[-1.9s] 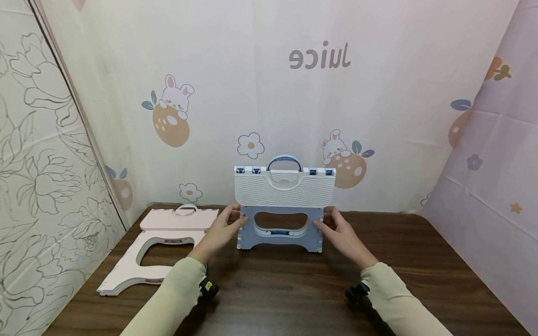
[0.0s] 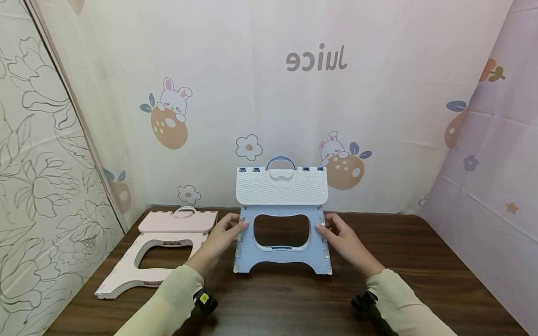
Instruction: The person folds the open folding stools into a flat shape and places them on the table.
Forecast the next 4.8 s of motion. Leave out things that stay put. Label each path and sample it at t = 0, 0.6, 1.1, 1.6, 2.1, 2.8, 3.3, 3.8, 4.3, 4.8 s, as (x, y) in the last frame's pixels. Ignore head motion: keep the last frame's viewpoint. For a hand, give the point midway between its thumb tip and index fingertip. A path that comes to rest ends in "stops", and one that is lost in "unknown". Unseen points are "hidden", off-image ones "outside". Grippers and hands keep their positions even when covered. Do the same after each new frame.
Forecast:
blue and white folding stool: (282, 211) (281, 214) (281, 217) (280, 219) (281, 220) (280, 223) (282, 224) (285, 225) (292, 227) (304, 228)
left hand: (254, 222) (254, 226) (254, 227) (254, 230) (254, 232) (252, 237) (251, 239) (254, 241) (263, 242) (275, 244)
right hand: (326, 225) (326, 228) (325, 231) (325, 234) (325, 236) (325, 239) (325, 242) (328, 244) (337, 246) (349, 247)

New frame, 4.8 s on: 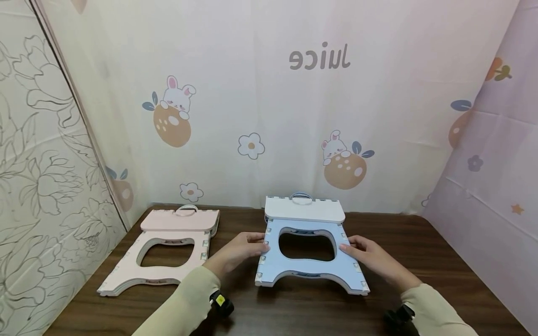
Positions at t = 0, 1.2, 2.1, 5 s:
blue and white folding stool: (306, 228) (342, 232) (364, 234) (407, 243)
left hand: (276, 243) (312, 247) (336, 250) (384, 262)
right hand: (351, 247) (391, 251) (416, 250) unknown

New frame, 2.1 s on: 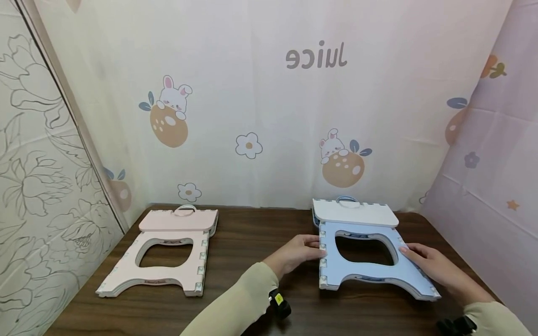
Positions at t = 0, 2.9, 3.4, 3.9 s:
blue and white folding stool: (362, 231) (404, 240) stops
left hand: (334, 248) (382, 260) stops

